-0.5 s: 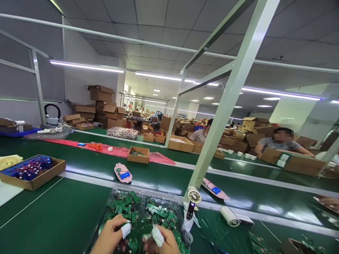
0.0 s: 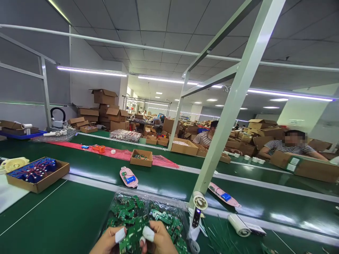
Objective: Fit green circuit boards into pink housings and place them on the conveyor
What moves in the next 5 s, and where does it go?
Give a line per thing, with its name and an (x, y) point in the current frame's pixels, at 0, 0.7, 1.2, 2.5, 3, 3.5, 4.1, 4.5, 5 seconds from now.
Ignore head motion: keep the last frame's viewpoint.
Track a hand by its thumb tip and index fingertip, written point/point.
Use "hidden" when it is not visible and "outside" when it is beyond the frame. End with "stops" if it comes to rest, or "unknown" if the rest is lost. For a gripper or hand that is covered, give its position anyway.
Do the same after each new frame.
green circuit board panel: (133, 236) (128, 217) hidden hidden hidden hidden hidden hidden hidden
green circuit board panel: hidden hidden hidden (160, 207) (169, 219) (156, 226) (133, 218) (130, 221) (129, 214)
left hand: (128, 226)/(129, 252) (122, 214)/(119, 221) (113, 220)/(117, 209) (155, 209)/(153, 208) (165, 223)/(161, 214) (153, 230)/(148, 230) (132, 216)/(135, 218) (129, 219)/(132, 219) (126, 217)/(121, 218)
right hand: (140, 229)/(140, 237) (135, 207)/(136, 214) (157, 210)/(158, 209) (184, 208)/(180, 199) (181, 219)/(180, 223) (160, 228)/(165, 247) (137, 214)/(139, 225) (134, 213)/(135, 223) (132, 207)/(140, 219)

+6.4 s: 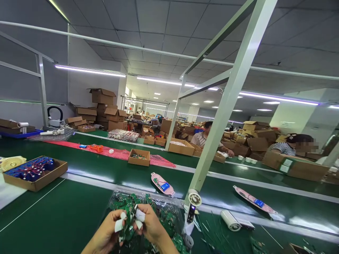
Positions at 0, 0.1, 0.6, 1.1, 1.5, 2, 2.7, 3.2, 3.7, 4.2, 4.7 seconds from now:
green circuit board panel: hidden hidden hidden hidden hidden (141, 204) (136, 220) (131, 211) hidden hidden hidden
green circuit board panel: hidden hidden hidden hidden hidden hidden hidden hidden hidden (160, 200) (139, 216)
left hand: (129, 219)/(129, 225) (126, 215)/(126, 219) (123, 216)/(118, 219) (130, 214)/(136, 207) (142, 210)/(143, 207) (140, 209)/(136, 213) (136, 219)/(136, 223) (118, 215)/(119, 211) (145, 226)/(151, 223) (153, 205)/(150, 210) (133, 219)/(134, 222)
right hand: (134, 209)/(137, 220) (133, 207)/(138, 216) (139, 189)/(140, 199) (153, 202)/(155, 199) (150, 197)/(152, 197) (158, 211)/(153, 209) (139, 212)/(142, 223) (142, 201)/(145, 211) (162, 215)/(164, 214) (181, 204)/(175, 201) (144, 216)/(148, 226)

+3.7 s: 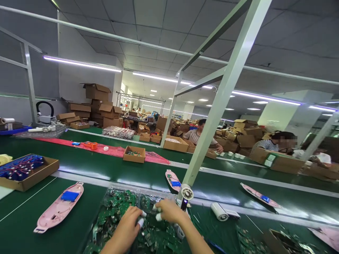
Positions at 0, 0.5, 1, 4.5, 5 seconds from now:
green circuit board panel: hidden (154, 196) (132, 211) hidden hidden
pink housing with blue battery: (60, 207) (60, 207) (60, 207) (122, 247) (123, 245)
left hand: (139, 221)/(145, 217) (147, 200)/(144, 205) (127, 215)/(128, 218) unknown
right hand: (155, 209)/(158, 208) (174, 198)/(169, 196) (137, 211)/(142, 221) (134, 242)/(126, 225) (141, 238)/(130, 222)

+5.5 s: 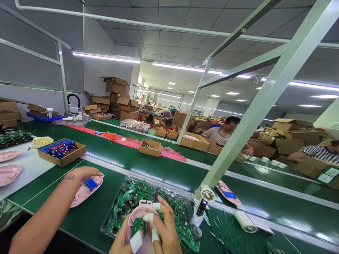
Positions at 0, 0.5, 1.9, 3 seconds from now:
pink housing with blue battery: (143, 233) (139, 231) (130, 228) (121, 219)
small green circuit board: (139, 226) (133, 222) (123, 216) (118, 212)
right hand: (156, 234)/(145, 220) (148, 239)/(141, 228) (146, 233)/(136, 246) (131, 220)/(126, 225)

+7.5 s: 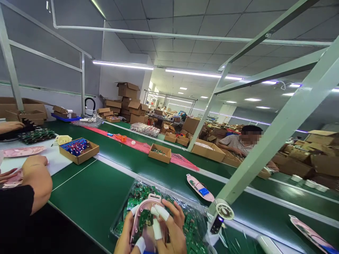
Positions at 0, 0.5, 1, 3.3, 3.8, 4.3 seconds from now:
pink housing with blue battery: (149, 229) (148, 232) (144, 231) (143, 232) (140, 229) (134, 225)
small green circuit board: (145, 219) (144, 221) (139, 222) hidden hidden (133, 223)
left hand: (140, 233)/(138, 208) (145, 233)/(142, 210) (137, 219)/(137, 209) unknown
right hand: (163, 222)/(156, 210) (154, 223)/(152, 210) (159, 241)/(149, 231) (150, 235)/(150, 251) (147, 232)/(147, 246) (142, 221)/(140, 236)

